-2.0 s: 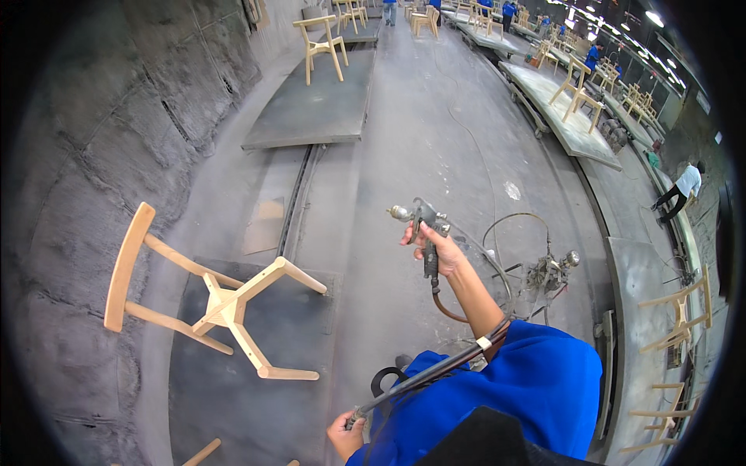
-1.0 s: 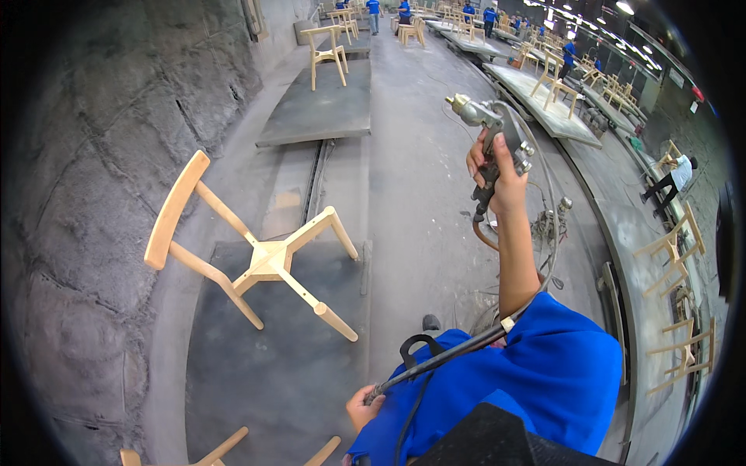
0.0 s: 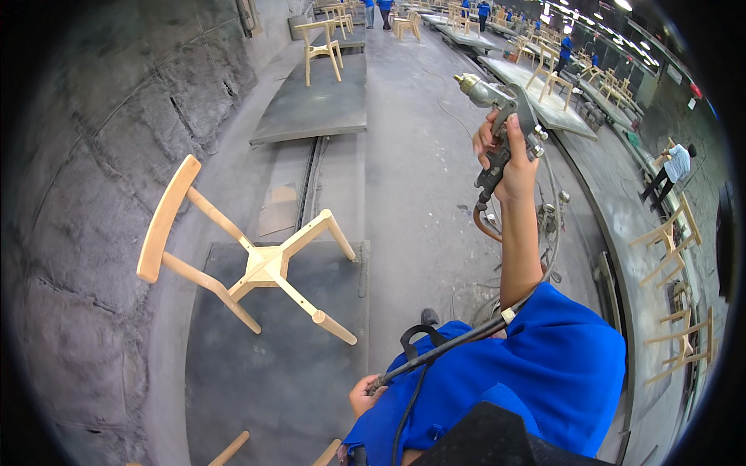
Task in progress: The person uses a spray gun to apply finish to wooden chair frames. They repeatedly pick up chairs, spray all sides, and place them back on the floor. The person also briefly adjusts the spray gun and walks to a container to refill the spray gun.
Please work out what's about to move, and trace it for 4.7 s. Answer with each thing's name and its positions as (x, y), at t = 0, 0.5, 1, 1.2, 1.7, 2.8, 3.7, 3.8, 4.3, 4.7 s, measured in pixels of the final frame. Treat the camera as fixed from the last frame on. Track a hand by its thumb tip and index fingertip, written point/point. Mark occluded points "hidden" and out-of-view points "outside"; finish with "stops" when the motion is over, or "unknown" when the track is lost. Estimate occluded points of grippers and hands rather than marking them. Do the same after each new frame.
metal spray gun: (507, 113) (509, 111) (497, 101) (494, 99) (497, 93) (493, 89) (484, 88) (479, 91) (469, 90) (465, 88)
black and brown hose bundle: (469, 337) (471, 328) (475, 317) (477, 312) (480, 302) (482, 292) (481, 286) (480, 288) (487, 285) (489, 276)
left hand: (387, 385)/(378, 376) (391, 372)/(383, 365) (399, 364)/(388, 357) (401, 359)/(390, 352) (404, 347)/(390, 337) (405, 336)/(392, 326) (406, 330)/(392, 323) (405, 332)/(391, 325) (421, 333)/(406, 326) (429, 334)/(406, 325)
right hand: (512, 115)/(489, 118) (516, 115)/(493, 116) (504, 105)/(479, 107) (506, 103)/(478, 106) (516, 100)/(480, 100) (504, 92)/(476, 93) (496, 88)/(473, 91) (491, 90)/(466, 93) (482, 91)/(457, 97) (471, 89)/(456, 96)

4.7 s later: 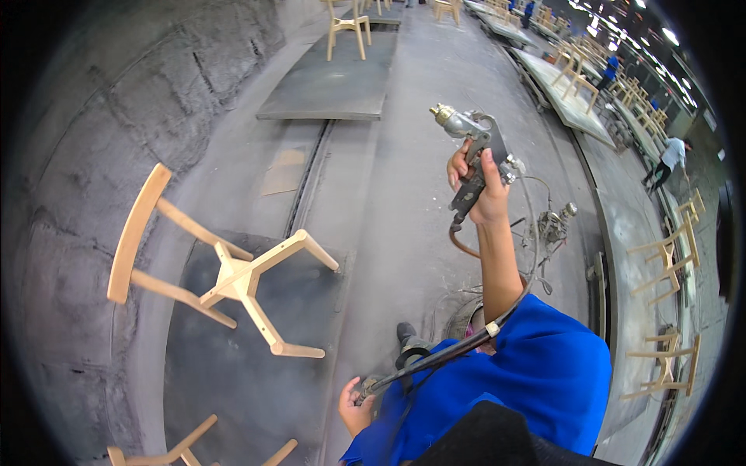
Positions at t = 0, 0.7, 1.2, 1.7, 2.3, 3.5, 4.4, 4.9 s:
metal spray gun: (481, 142) (461, 305) hidden outside (362, 402) (313, 424) (312, 405) (319, 391)
black and brown hose bundle: (457, 348) (402, 408) (393, 405) (393, 398) (406, 382) outside (341, 455) (351, 444)
left hand: (377, 394)/(357, 379) (340, 439)/(331, 425) (333, 442)/(324, 427) (337, 440)/(324, 426) (342, 427)/(331, 414) (272, 448)/(261, 449) (270, 430)/(261, 432) (282, 430)/(271, 427)
right hand: (490, 148)/(466, 149) (461, 336)/(396, 282) unknown

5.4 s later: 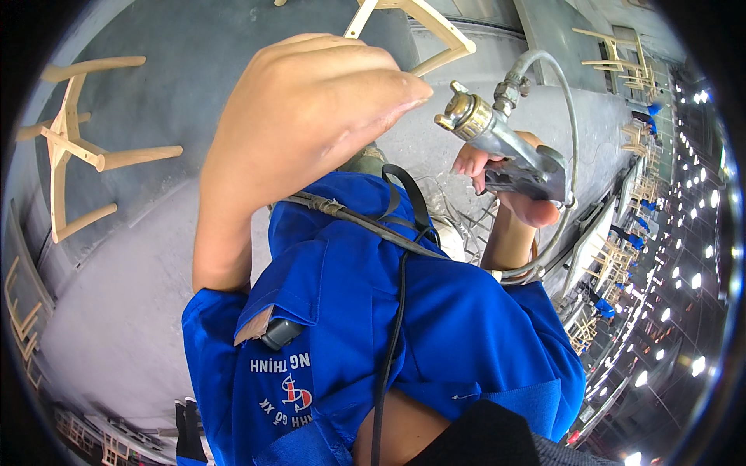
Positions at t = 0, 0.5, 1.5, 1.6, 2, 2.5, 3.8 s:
metal spray gun: (515, 154) (535, 140) (580, 129) (584, 128) (577, 118) (576, 113) (580, 119)
black and brown hose bundle: (408, 243) (432, 230) (488, 207) (494, 205) (508, 196) (503, 194) (523, 186)
left hand: (397, 107)/(422, 88) (437, 107)/(468, 89) (514, 83)/(536, 74) (519, 84)/(542, 74) (512, 84)/(536, 75) (534, 89)/(529, 81) (564, 92)/(566, 85)
right hand: (563, 231)/(489, 145) (585, 222)/(506, 139) (623, 209)/(562, 134) (625, 208)/(566, 135) (623, 175)/(557, 117) (619, 153)/(561, 117) (619, 153)/(568, 123)

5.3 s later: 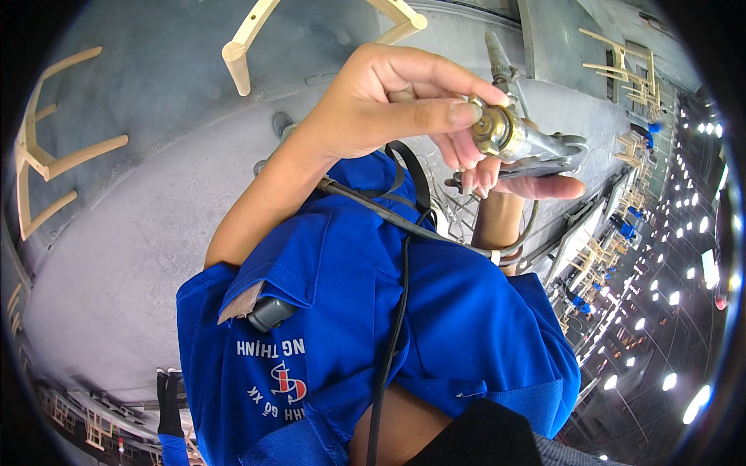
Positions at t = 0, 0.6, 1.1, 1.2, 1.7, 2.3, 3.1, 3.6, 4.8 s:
metal spray gun: (530, 146) (552, 134) (579, 81) (586, 76) (551, 58) (524, 67) (433, 82) (424, 97) (470, 202)
black and brown hose bundle: (414, 230) (443, 217) (453, 198) (454, 197) (439, 176) (471, 168) (329, 198) (315, 209) (345, 232)
left hand: (469, 116)/(501, 97) (501, 101)/(533, 87) (398, 92)/(409, 92) (364, 112)/(371, 113) (334, 157)/(326, 151) (373, 141)/(356, 145) (206, 168)/(199, 170) (199, 153)/(192, 153) (304, 120)/(289, 121)
right hand: (586, 194)/(493, 164) (603, 190)/(526, 144) (615, 114)/(560, 72) (610, 95)/(568, 68) (570, 61)/(539, 51) (541, 67)/(516, 64) (455, 84)/(426, 79) (438, 98)/(410, 94) (490, 220)/(462, 187)

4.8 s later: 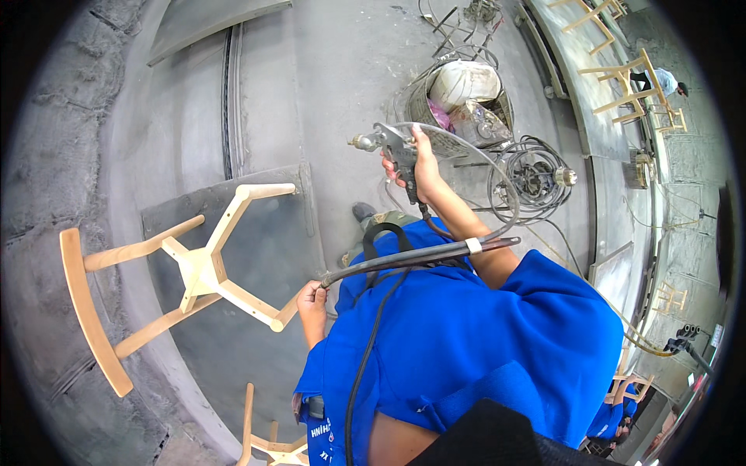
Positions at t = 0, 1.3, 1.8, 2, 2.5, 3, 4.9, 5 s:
metal spray gun: (396, 147) (382, 105) (368, 105) (368, 105) (366, 108) (372, 100) (346, 101) (347, 102)
black and brown hose bundle: (420, 255) (416, 218) (411, 208) (415, 207) (414, 204) (416, 202) (391, 182) (390, 183)
left hand: (321, 287)/(325, 288) (334, 250)/(332, 252) (329, 248)/(331, 251) (332, 248)/(334, 251) (333, 251)/(334, 254) (337, 244)/(337, 250) (317, 229)/(322, 238) (314, 222)/(320, 232)
right hand: (416, 123)/(383, 153) (403, 84)/(366, 113) (381, 84)/(357, 113) (380, 81)/(353, 112) (379, 82)/(351, 117) (396, 73)/(358, 109) (351, 80)/(336, 111) (352, 76)/(338, 104)

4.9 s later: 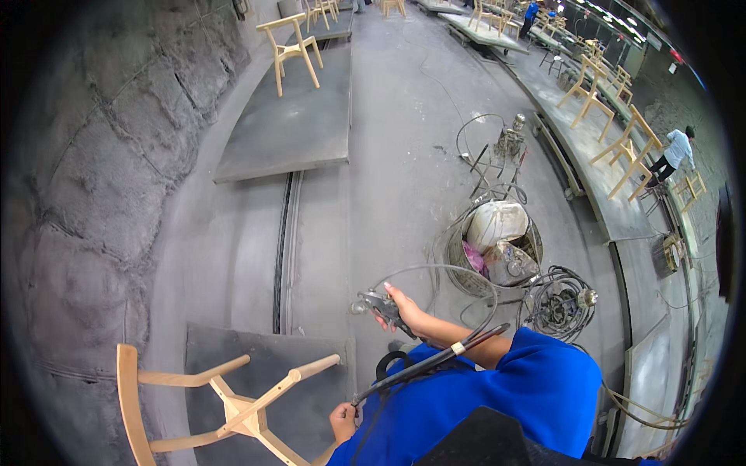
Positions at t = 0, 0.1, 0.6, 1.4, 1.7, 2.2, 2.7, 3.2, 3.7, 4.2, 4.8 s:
metal spray gun: (382, 306) (383, 306) (393, 289) (392, 296) (387, 298) (371, 306) (375, 287) (372, 280) (392, 267) (392, 242) (289, 224)
black and brown hose bundle: (422, 366) (421, 366) (413, 369) (423, 372) (424, 374) (428, 372) (433, 368) (430, 362) (416, 344) (425, 298) (304, 232)
left hand: (354, 407)/(357, 412) (351, 401)/(356, 406) (345, 403)/(352, 407) (351, 404)/(355, 409) (352, 405)/(355, 410) (355, 402)/(356, 409) (358, 403)/(361, 407) (356, 397)/(358, 400) (354, 324)/(357, 330) (410, 261)/(411, 260) (302, 214)/(309, 218)
right hand: (387, 286)/(373, 313) (388, 280)/(375, 305) (398, 269)/(384, 296) (409, 268)/(377, 300) (405, 270)/(375, 304) (385, 280)/(369, 311) (389, 261)/(370, 293) (386, 254)/(364, 288) (407, 241)/(381, 273) (409, 210)/(381, 238) (353, 182)/(356, 186)

